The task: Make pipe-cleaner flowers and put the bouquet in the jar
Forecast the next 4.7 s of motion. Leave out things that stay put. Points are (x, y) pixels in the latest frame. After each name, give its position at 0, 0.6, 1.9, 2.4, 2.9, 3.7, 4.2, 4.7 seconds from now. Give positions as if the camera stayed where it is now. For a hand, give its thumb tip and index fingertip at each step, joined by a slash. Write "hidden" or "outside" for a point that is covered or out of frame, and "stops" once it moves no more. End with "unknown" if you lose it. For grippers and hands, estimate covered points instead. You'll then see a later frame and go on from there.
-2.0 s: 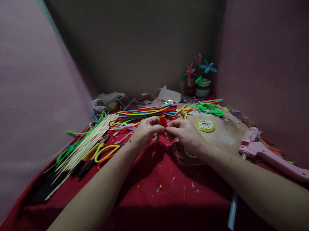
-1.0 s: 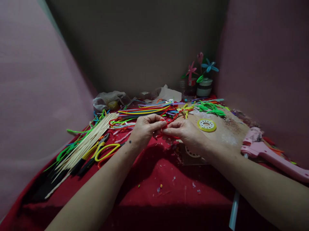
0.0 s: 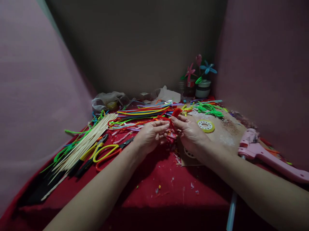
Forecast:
left hand: (170, 126)/(168, 124) (176, 129)/(173, 129) (171, 127)/(169, 124) (169, 128)/(169, 129) (167, 126)/(167, 129) (167, 128)/(167, 130) (169, 128)/(167, 135) (172, 128)/(168, 133)
right hand: (170, 118)/(173, 118) (169, 120)/(170, 124) (168, 125)/(169, 126) (169, 126)/(173, 128) (167, 123)/(168, 125) (170, 126)/(174, 128) (168, 123)/(170, 125) (170, 118)/(173, 123)

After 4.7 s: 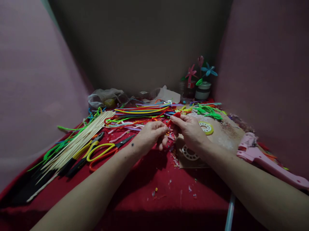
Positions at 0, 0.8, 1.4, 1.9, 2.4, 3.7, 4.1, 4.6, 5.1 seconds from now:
red pipe-cleaner petal: (176, 117) (199, 127) stops
red pipe cleaner: hidden hidden (162, 115) (181, 114) (168, 118) (146, 104) stops
left hand: (172, 129)/(168, 134) (172, 115)/(170, 119) (147, 119)/(148, 122) (169, 123)/(168, 123) (162, 114)/(162, 121) (161, 111)/(162, 115) (164, 113)/(166, 117) (165, 114)/(164, 118) (163, 113)/(163, 119)
right hand: (170, 118)/(173, 124) (190, 104)/(183, 107) (179, 111)/(174, 115) (173, 113)/(170, 116) (172, 116)/(171, 117) (166, 122)/(164, 126) (166, 126)/(168, 128) (165, 124)/(165, 128) (166, 124)/(162, 126)

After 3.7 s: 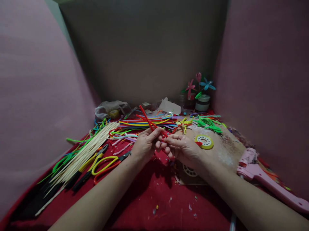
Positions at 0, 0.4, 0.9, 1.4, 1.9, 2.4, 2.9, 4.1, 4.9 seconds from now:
red pipe cleaner: (149, 122) (151, 124) (151, 122) (151, 123) (150, 122) (154, 123) (158, 127) (158, 129) (161, 127)
left hand: (162, 128)/(163, 131) (165, 131)/(167, 133) (166, 132)/(165, 135) (164, 131)/(164, 136) (165, 131)/(165, 137) (168, 139)/(167, 142) (165, 135)/(163, 137) (167, 135)/(162, 140) (168, 140)/(167, 141)
right hand: (166, 139)/(165, 142) (167, 142)/(168, 144) (166, 140)/(166, 144) (166, 140)/(164, 142) (167, 146)/(165, 146) (163, 144)/(166, 148) (164, 144)/(165, 147) (165, 145)/(166, 146) (167, 144)/(168, 145)

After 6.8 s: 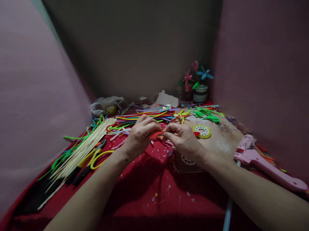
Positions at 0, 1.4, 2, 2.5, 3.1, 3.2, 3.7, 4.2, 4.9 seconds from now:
red pipe cleaner: (157, 135) (160, 133) (166, 135) (167, 139) (167, 138) (168, 139) (169, 139) (169, 135) (165, 127)
left hand: (163, 132)/(161, 135) (160, 132)/(158, 137) (160, 133)/(160, 136) (163, 129)/(158, 131) (163, 134)/(161, 135) (166, 136)/(164, 139) (168, 138)/(163, 138) (174, 144)/(166, 137) (166, 132)/(162, 133)
right hand: (164, 134)/(164, 139) (162, 134)/(161, 139) (162, 131)/(166, 135) (164, 129)/(168, 135) (164, 133)/(167, 138) (165, 133)/(168, 138) (164, 131)/(167, 136) (167, 129)/(170, 132) (165, 130)/(166, 132)

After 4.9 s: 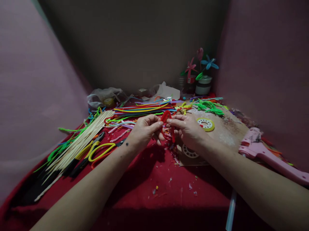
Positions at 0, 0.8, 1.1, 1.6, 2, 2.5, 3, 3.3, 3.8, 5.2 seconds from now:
red pipe cleaner: (167, 119) (165, 114) (164, 115) (164, 116) (165, 116) (166, 120) (168, 124) (169, 124) (169, 123) (169, 126)
left hand: (168, 124)/(163, 125) (165, 124)/(163, 126) (165, 124)/(162, 126) (165, 125)/(161, 126) (164, 124)/(163, 126) (167, 126)/(165, 128) (167, 126)/(165, 128) (172, 128)/(166, 121) (173, 132)/(167, 111) (171, 132)/(166, 138)
right hand: (166, 122)/(168, 124) (167, 118)/(171, 119) (170, 118)/(171, 120) (167, 121)/(168, 124) (168, 118)/(169, 129) (166, 117)/(167, 123) (167, 117)/(170, 121) (169, 116)/(172, 118) (169, 115)/(172, 119) (169, 117)/(173, 124)

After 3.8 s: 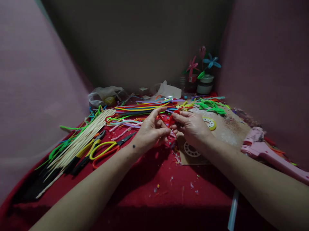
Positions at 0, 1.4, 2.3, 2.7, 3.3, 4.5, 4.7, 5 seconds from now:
red pipe cleaner: (171, 122) (171, 125) (170, 125) (168, 118) (163, 120) (164, 126) stops
left hand: (174, 130)/(168, 110) (173, 131)/(167, 137) (173, 132)/(165, 137) (168, 127)/(164, 133) (165, 121)/(165, 121) (166, 122)/(166, 127) stops
right hand: (170, 114)/(173, 118) (171, 115)/(175, 123) (171, 116)/(174, 113) (167, 120)/(169, 125) (161, 127)/(163, 133) (161, 132)/(165, 137) stops

